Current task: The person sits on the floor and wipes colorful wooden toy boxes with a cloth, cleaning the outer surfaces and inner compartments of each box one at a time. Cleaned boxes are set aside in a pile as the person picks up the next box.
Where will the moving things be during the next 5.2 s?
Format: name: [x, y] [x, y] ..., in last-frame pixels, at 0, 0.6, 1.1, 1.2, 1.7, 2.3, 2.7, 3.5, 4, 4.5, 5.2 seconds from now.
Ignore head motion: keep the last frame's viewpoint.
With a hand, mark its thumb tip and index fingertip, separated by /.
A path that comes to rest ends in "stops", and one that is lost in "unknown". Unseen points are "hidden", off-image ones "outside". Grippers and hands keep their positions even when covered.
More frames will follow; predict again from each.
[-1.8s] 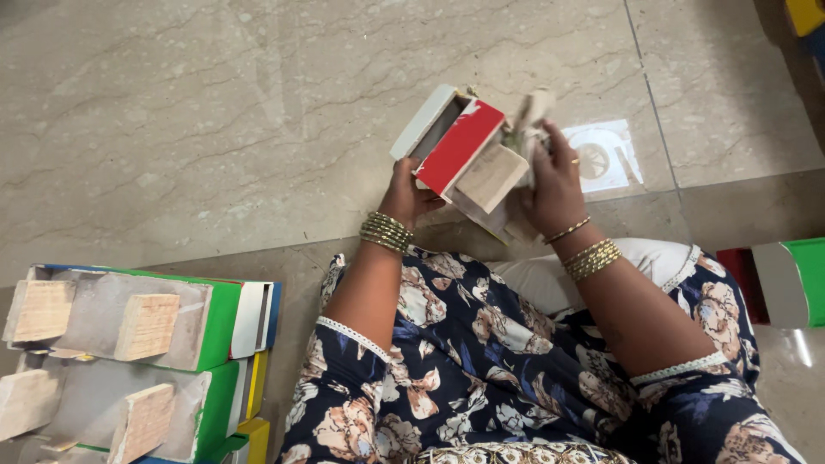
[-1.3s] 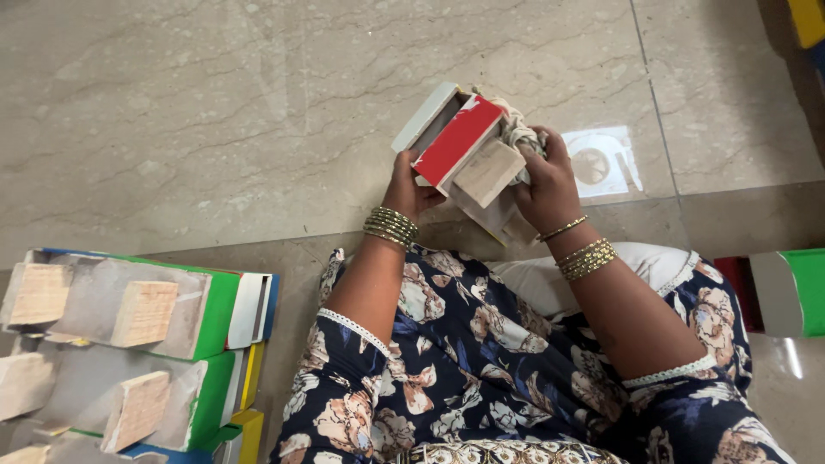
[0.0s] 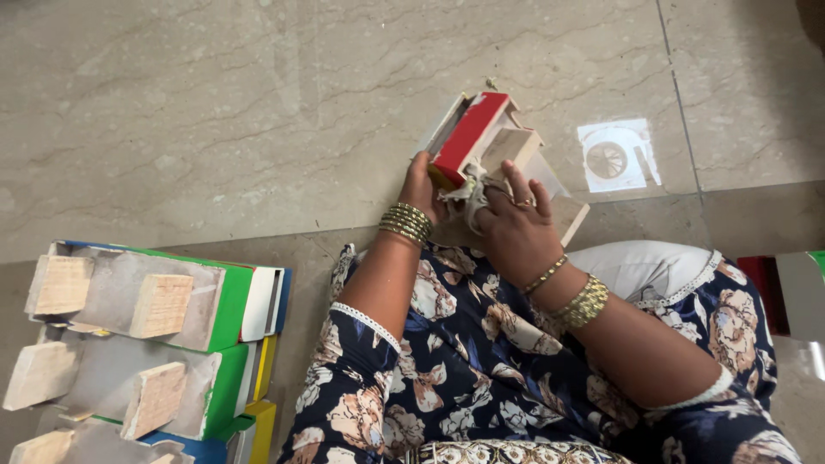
crumpled beige cloth: [474, 193] [621, 153] [568, 201] [563, 191] [542, 165] [566, 155] [550, 154] [630, 179] [594, 187] [579, 194] [563, 201]
wooden toy truck with yellow sides and blue bed: [500, 161] [469, 127] [470, 149] [468, 154] [471, 185] [473, 183] [496, 213] [387, 109] [230, 186] [232, 185] [206, 190]
left hand: [431, 152]/[460, 157] [366, 153]/[403, 133] [386, 160]/[413, 145] [398, 164]/[415, 161] [428, 174]/[445, 146] [426, 182]/[432, 162] [453, 200]/[479, 174] [379, 142]/[374, 133] [251, 211]/[222, 216] [301, 211]/[302, 216] [305, 171]/[235, 144]
right hand: [484, 222]/[481, 217] [643, 166]/[660, 122] [533, 198]/[550, 186] [543, 209]/[570, 194] [530, 185]/[531, 163] [550, 155]/[553, 142] [539, 195]/[548, 156] [643, 189]/[637, 176] [605, 197]/[612, 193] [592, 201]/[599, 192] [580, 212]/[587, 196]

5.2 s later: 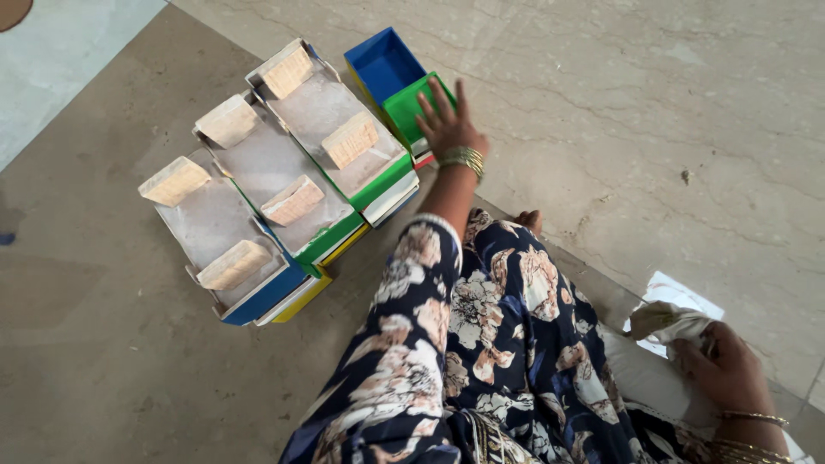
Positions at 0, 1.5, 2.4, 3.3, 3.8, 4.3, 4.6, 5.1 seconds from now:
crumpled beige cloth: [670, 325] [781, 383] [771, 351] [633, 302] [656, 302] [737, 308] outside outside
wooden toy truck with yellow sides and blue bed: [404, 93] [403, 126] stops
wooden toy truck with red cab and yellow-green bed: outside outside outside [750, 271] [752, 278] [782, 283] [748, 291] [735, 288]
left hand: [481, 136]/[455, 75] [587, 312]/[614, 272] [613, 325]/[628, 285] [605, 330]/[621, 273] [616, 301]/[620, 282] [666, 324]/[699, 301] [654, 361]/[688, 338] [672, 313]/[666, 288]
right hand: [681, 345]/[696, 337] [794, 416]/[814, 408] [741, 372]/[780, 379] [621, 329]/[641, 317] [647, 332]/[665, 307] [715, 319]/[749, 304] outside outside

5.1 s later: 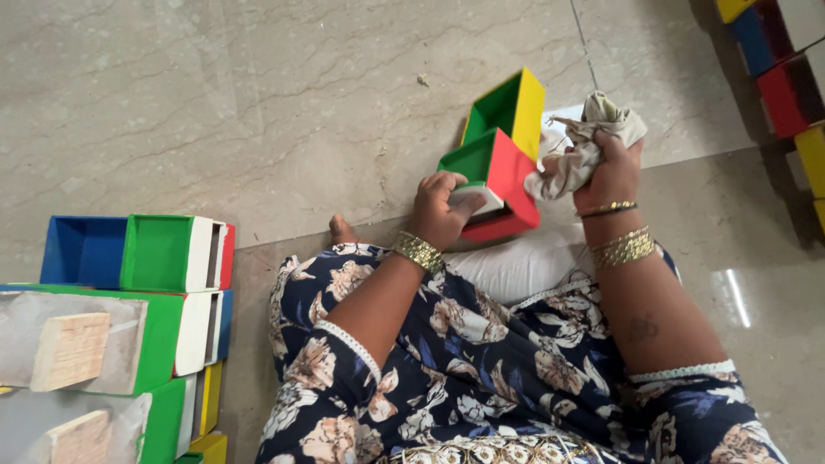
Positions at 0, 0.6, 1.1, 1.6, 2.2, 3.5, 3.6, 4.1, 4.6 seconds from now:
crumpled beige cloth: [590, 142] [484, 167] [571, 124] [446, 151] [561, 107] [461, 190] [457, 201] [502, 139] [507, 156]
wooden toy truck with red cab and yellow-green bed: [492, 157] [503, 192] [466, 192] [473, 188] [461, 187] [460, 204] [462, 193] [460, 192] [443, 187]
left hand: [484, 201]/[466, 185] [448, 191]/[449, 193] [404, 163]/[413, 174] [438, 193]/[412, 175] [437, 186]/[412, 173] [448, 209]/[428, 173] [445, 210]/[427, 174] [437, 199]/[416, 169] [377, 145]/[378, 167]
right hand: [599, 135]/[621, 110] [509, 173]/[502, 162] [577, 129]/[576, 105] [474, 207]/[464, 196] [553, 131]/[554, 109] [466, 195]/[457, 169] [443, 208]/[432, 192] [494, 131]/[492, 123] [529, 116]/[530, 100]

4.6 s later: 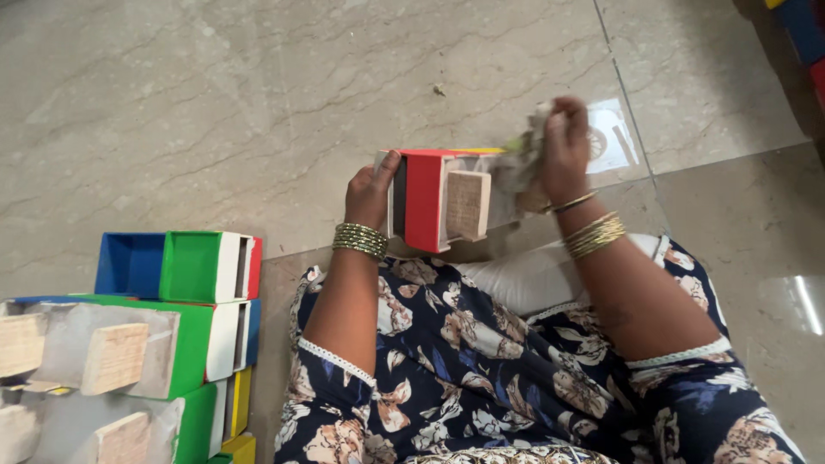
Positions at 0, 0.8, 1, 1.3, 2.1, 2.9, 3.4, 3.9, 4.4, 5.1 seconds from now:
crumpled beige cloth: [526, 161] [521, 196] [585, 146] [550, 171] [536, 201] [502, 166] [462, 167] [497, 187] [511, 165] [491, 172]
wooden toy truck with red cab and yellow-green bed: [458, 196] [459, 193] [462, 193] [461, 178] [462, 173] [462, 169] [459, 185] [469, 186] [466, 174] [463, 181]
left hand: [392, 155]/[395, 176] [399, 173]/[391, 178] [396, 169]/[390, 175] [384, 165]/[387, 171] [395, 170]/[388, 165] [398, 165]/[390, 162] [412, 170]/[394, 155] [419, 176]/[402, 152] [416, 163]/[398, 155] [416, 170]/[399, 154]
right hand: [547, 119]/[548, 103] [530, 199]/[528, 186] [597, 141]/[596, 115] [548, 183]/[546, 175] [534, 192]/[524, 161] [498, 203]/[503, 192] [474, 207]/[475, 188] [490, 188]/[494, 174] [527, 193]/[527, 177] [475, 220]/[442, 183]

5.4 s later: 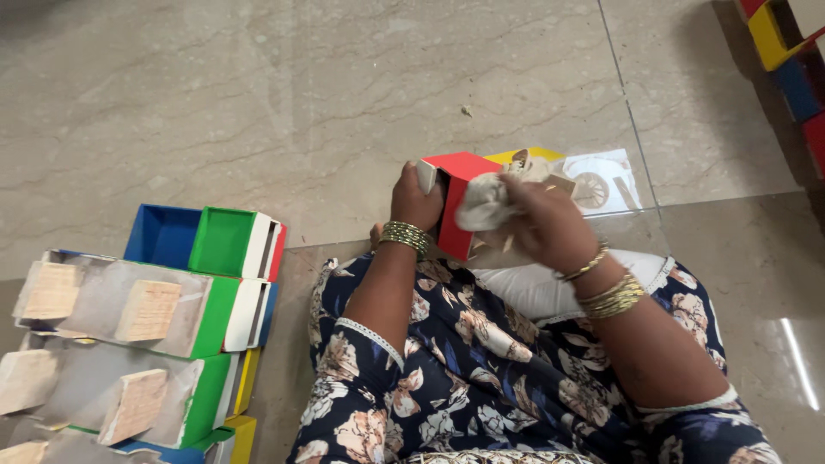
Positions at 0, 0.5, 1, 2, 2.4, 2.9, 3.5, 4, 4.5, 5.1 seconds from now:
crumpled beige cloth: [490, 200] [536, 183] [459, 224] [529, 199] [510, 202] [543, 218] [490, 227] [523, 211] [585, 199] [480, 200]
wooden toy truck with red cab and yellow-green bed: [477, 191] [480, 191] [490, 182] [493, 173] [489, 171] [497, 179] [495, 177] [499, 185] [524, 194] [496, 171]
left hand: [435, 182]/[416, 161] [439, 178]/[423, 171] [429, 178]/[415, 169] [442, 171]/[425, 174] [440, 171]/[424, 174] [437, 177]/[423, 176] [435, 173]/[420, 175] [443, 181]/[419, 171] [491, 262]/[476, 186] [485, 228]/[466, 185]
right hand: [516, 222]/[501, 175] [554, 194]/[555, 165] [485, 261]/[461, 214] [575, 207]/[562, 192] [512, 221]/[497, 186] [535, 228]/[533, 206] [502, 231]/[495, 206] [508, 230]/[509, 201] [556, 225]/[555, 198] [486, 213]/[478, 182]

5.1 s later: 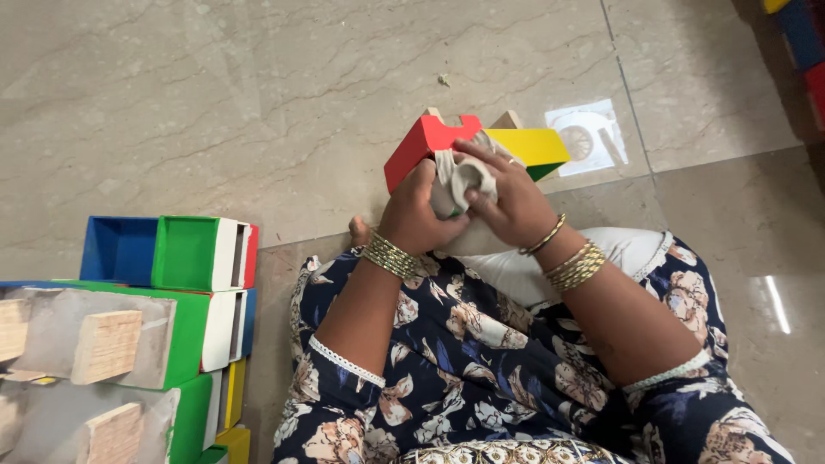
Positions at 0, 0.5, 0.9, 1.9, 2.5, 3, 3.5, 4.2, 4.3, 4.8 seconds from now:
crumpled beige cloth: [462, 183] [562, 145] [558, 121] [538, 157] hidden hidden hidden hidden hidden [216, 230]
wooden toy truck with red cab and yellow-green bed: [477, 148] [480, 157] [464, 154] [393, 102] [456, 151] [388, 156] [173, 160] [79, 239] [82, 237] [86, 234]
left hand: [469, 211]/[446, 166] [465, 213]/[446, 171] [428, 169]/[414, 150] [371, 144]/[347, 126] [339, 192]/[333, 150] [284, 182]/[276, 156] [480, 165]/[469, 135] [486, 195]/[481, 163] [480, 199]/[475, 167] [459, 224]/[456, 191]
right hand: [469, 197]/[458, 163] [567, 129]/[574, 123] [570, 103]/[588, 85] [543, 158]/[539, 148] [612, 148]/[618, 115] [491, 170]/[491, 114] [331, 194]/[261, 146] [225, 237]/[147, 241] [229, 239]/[154, 240] [244, 249]/[172, 207]

